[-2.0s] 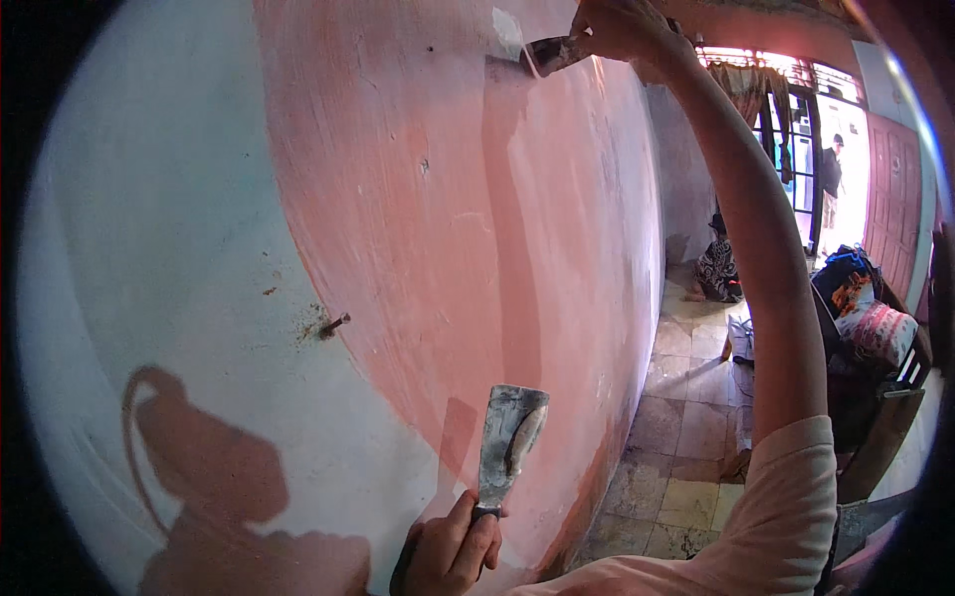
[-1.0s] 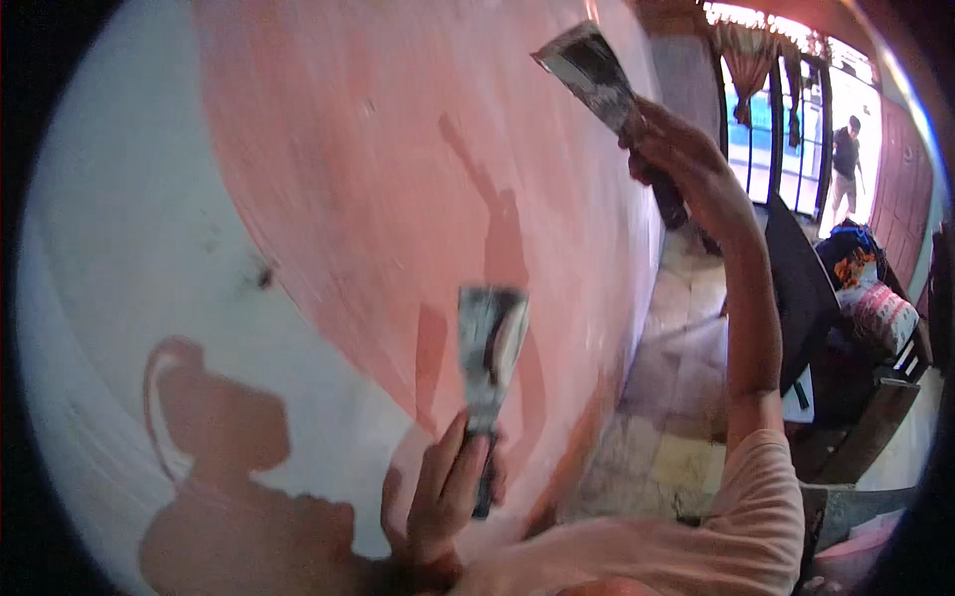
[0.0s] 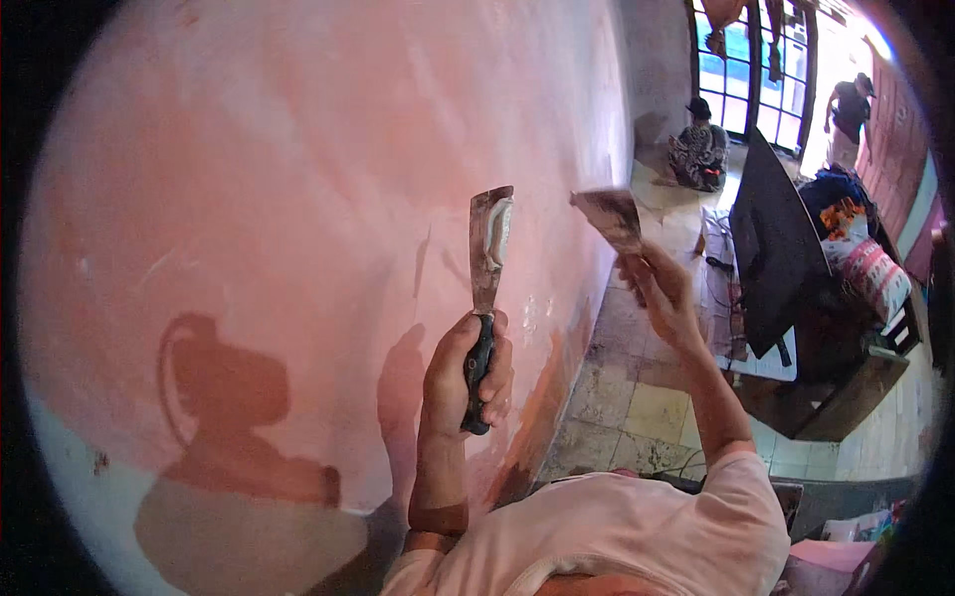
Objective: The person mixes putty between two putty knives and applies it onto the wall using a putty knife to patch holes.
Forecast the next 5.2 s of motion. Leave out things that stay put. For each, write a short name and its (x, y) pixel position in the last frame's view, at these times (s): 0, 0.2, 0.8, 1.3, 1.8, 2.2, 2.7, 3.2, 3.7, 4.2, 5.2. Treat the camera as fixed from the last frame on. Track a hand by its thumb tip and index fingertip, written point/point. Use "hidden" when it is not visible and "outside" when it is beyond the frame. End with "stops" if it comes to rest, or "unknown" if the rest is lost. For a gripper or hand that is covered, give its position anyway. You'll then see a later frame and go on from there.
putty knife with black printed handle: (483, 298) (505, 286) (506, 279) (497, 280) (492, 293) (491, 306) (529, 295) (528, 310) (495, 320) (352, 247) (418, 257)
putty knife with wide blade and dark handle: (627, 247) (589, 245) (599, 207) (536, 251) (592, 199) (557, 209) (573, 255) (611, 269) (575, 200) (435, 149) (526, 240)
left hand: (466, 312)/(503, 327) (483, 295)/(519, 310) (483, 289)/(508, 300) (483, 292)/(490, 300) (485, 315)/(509, 322) (492, 322)/(506, 333) (527, 301)/(541, 316) (522, 313)/(538, 328) (491, 337)/(514, 342) (321, 284)/(380, 288) (399, 270)/(444, 287)
right hand: (623, 265)/(615, 236) (604, 253)/(576, 238) (607, 233)/(594, 203) (561, 264)/(541, 239) (611, 200)/(595, 171) (576, 220)/(561, 182) (587, 269)/(575, 233) (615, 272)/(591, 258) (598, 198)/(556, 173) (469, 173)/(429, 102) (587, 255)/(534, 243)

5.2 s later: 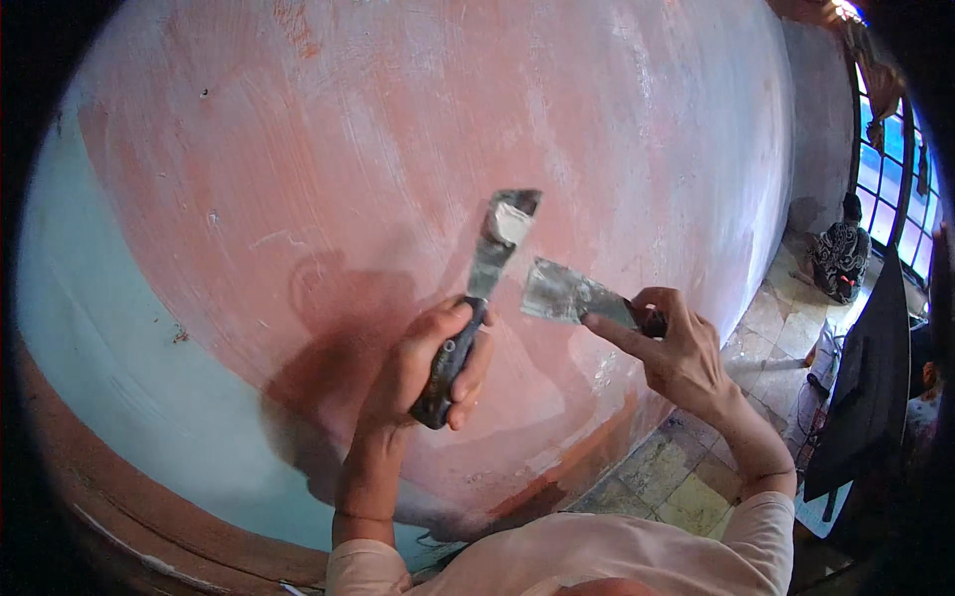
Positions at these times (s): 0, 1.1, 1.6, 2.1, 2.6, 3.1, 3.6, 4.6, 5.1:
putty knife with black printed handle: (479, 292) (542, 310) (566, 321) (572, 320) (526, 361) (313, 426) (303, 424) (323, 435) (327, 437)
putty knife with wide blade and dark handle: (597, 304) (627, 308) (657, 290) (641, 299) (657, 257) outside outside outside (371, 0)
left hand: (458, 297)/(493, 322) (539, 324)/(548, 339) (560, 332)/(570, 349) (567, 330)/(576, 347) (506, 380)/(519, 395) (299, 460)/(325, 457) (276, 445)/(293, 437) (301, 452)/(317, 447) (304, 453)/(319, 448)
right hand: (654, 337)/(595, 311) (641, 327)/(631, 283) (679, 314)/(670, 268) (677, 325)/(652, 290) (685, 278)/(651, 220) (472, 31)/outside (441, 26)/outside (434, 40)/outside (416, 36)/outside

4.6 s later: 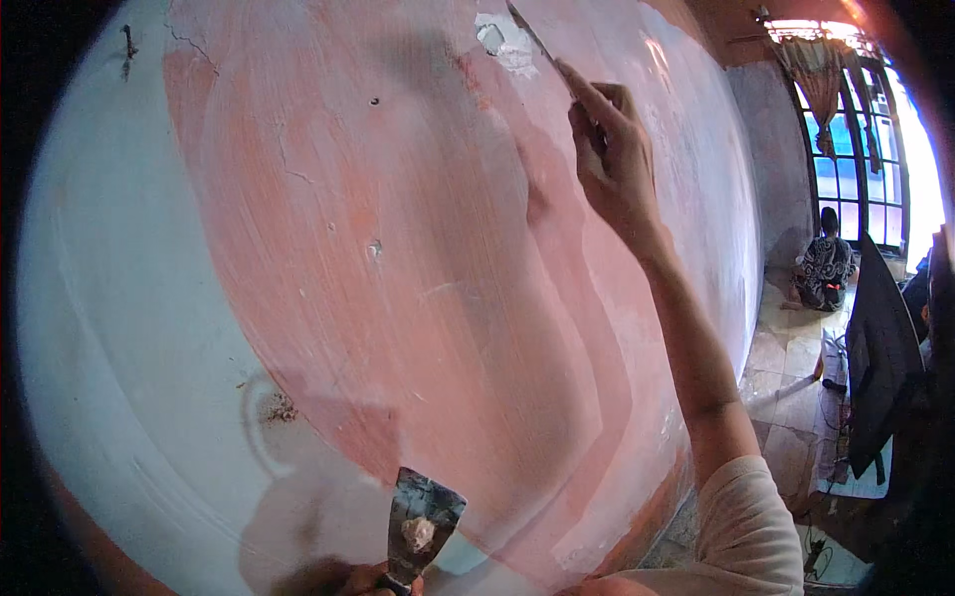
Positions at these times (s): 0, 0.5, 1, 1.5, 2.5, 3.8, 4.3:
putty knife with black printed handle: (413, 541) (420, 542) (426, 543) (424, 544) (465, 516) (646, 300) (658, 305)
putty knife with wide blade and dark handle: (557, 64) (509, 76) (543, 65) (507, 78) (619, 138) (714, 295) (704, 292)
left hand: (387, 563)/(407, 554) (392, 563)/(411, 555) (396, 563)/(415, 554) (393, 563)/(411, 554) (434, 560)/(461, 549) (636, 318)/(658, 331) (651, 318)/(673, 329)
right hand: (575, 123)/(553, 67) (541, 119)/(515, 71) (563, 104)/(546, 54) (543, 127)/(515, 75) (626, 152)/(615, 112) (734, 305)/(721, 285) (727, 291)/(699, 277)

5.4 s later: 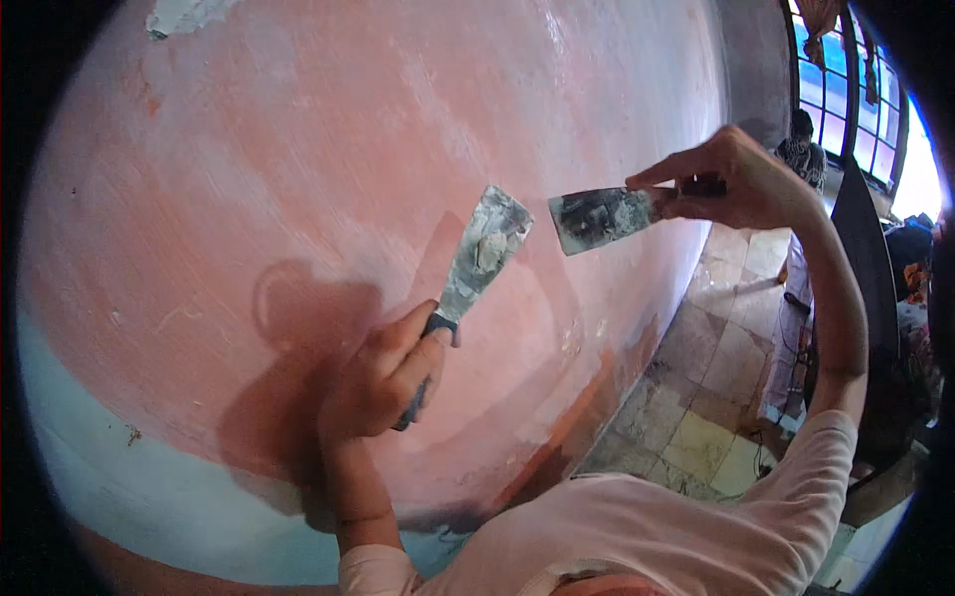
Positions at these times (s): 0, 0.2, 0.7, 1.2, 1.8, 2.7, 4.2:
putty knife with black printed handle: (457, 299) (464, 320) (464, 343) (458, 325) (342, 453) (296, 471) (317, 474)
putty knife with wide blade and dark handle: (639, 207) (632, 215) (621, 244) (581, 282) outside outside outside
left hand: (441, 333)/(446, 344) (444, 349)/(448, 365) (442, 371)/(448, 386) (444, 350)/(455, 369) (316, 506)/(352, 502) (285, 505)/(309, 501) (337, 507)/(351, 507)
right hand: (668, 200)/(637, 172) (659, 206)/(625, 184) (643, 228)/(609, 211) (613, 279)/(574, 258) (450, 44)/outside (359, 5)/outside outside

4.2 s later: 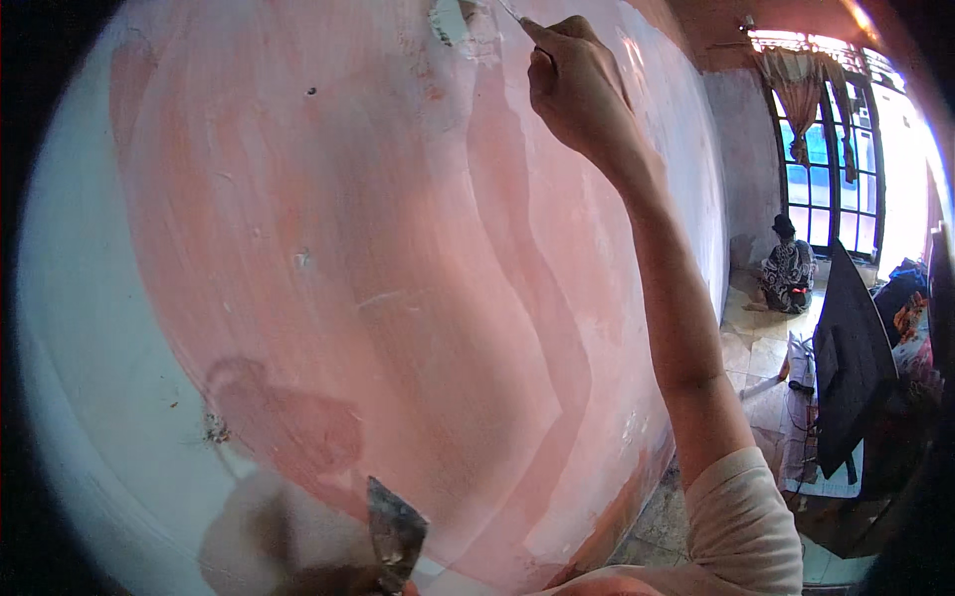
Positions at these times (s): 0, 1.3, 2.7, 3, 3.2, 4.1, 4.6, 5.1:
putty knife with black printed handle: (395, 544) (444, 547) (466, 559) (464, 558) (461, 554) (470, 564) stops
putty knife with wide blade and dark handle: (521, 21) (471, 31) (494, 38) (484, 71) (497, 96) (474, 83) (525, 28) (475, 109)
left hand: (417, 579)/(435, 580) (421, 587)/(437, 584) (429, 590)/(447, 583) (426, 591)/(445, 583) (427, 590)/(447, 581) (430, 593)/(450, 582) outside/(456, 588) (426, 590)/(446, 575)
right hand: (539, 58)/(522, 21) (501, 67)/(479, 29) (526, 65)/(500, 38) (496, 118)/(478, 82) (511, 146)/(491, 105) (495, 134)/(469, 85) (552, 73)/(528, 34) (497, 147)/(480, 106)

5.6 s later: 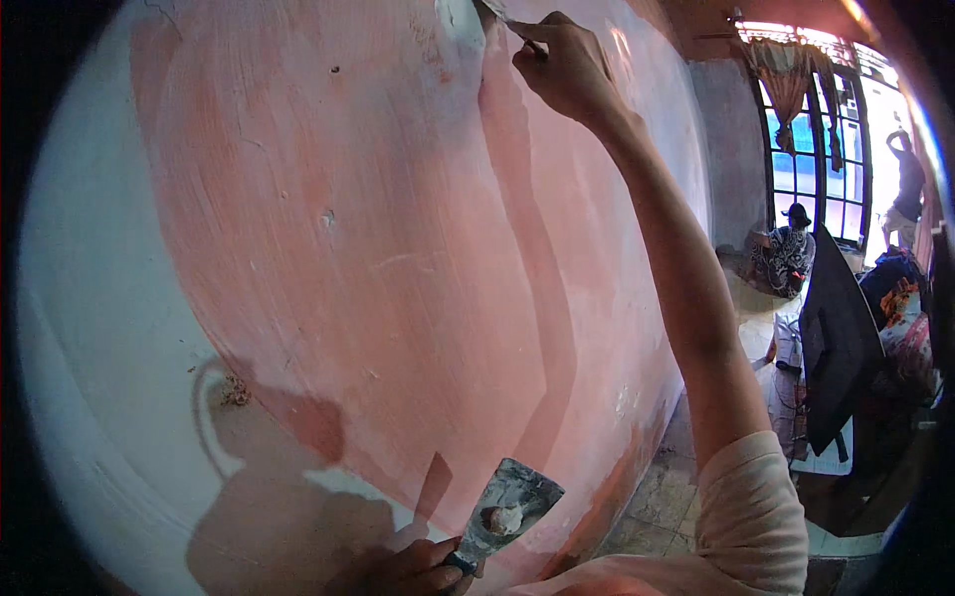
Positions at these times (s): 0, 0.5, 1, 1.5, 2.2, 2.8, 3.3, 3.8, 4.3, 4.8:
putty knife with black printed handle: (486, 533) (489, 534) (484, 535) (491, 531) (487, 527) (477, 522) (496, 497) (489, 499) (550, 417) (626, 415)
putty knife with wide blade and dark handle: (509, 22) (557, 59) (485, 99) (485, 48) (474, 69) (481, 32) (531, 26) (605, 97) (647, 336) (667, 362)
left hand: (440, 569)/(459, 552) (441, 567)/(460, 550) (437, 567)/(458, 548) (443, 569)/(461, 553) (464, 574)/(482, 561) (452, 572)/(465, 564) (479, 537)/(487, 524) (459, 534)/(461, 518) (543, 441)/(560, 442) (612, 418)/(636, 436)
right hand: (529, 47)/(515, 19) (568, 71)/(551, 40) (502, 138)/(485, 97) (484, 81)/(472, 50) (486, 117)/(468, 78) (492, 66)/(477, 35) (544, 60)/(534, 26) (583, 111)/(577, 67) (674, 343)/(653, 313) (688, 386)/(674, 363)

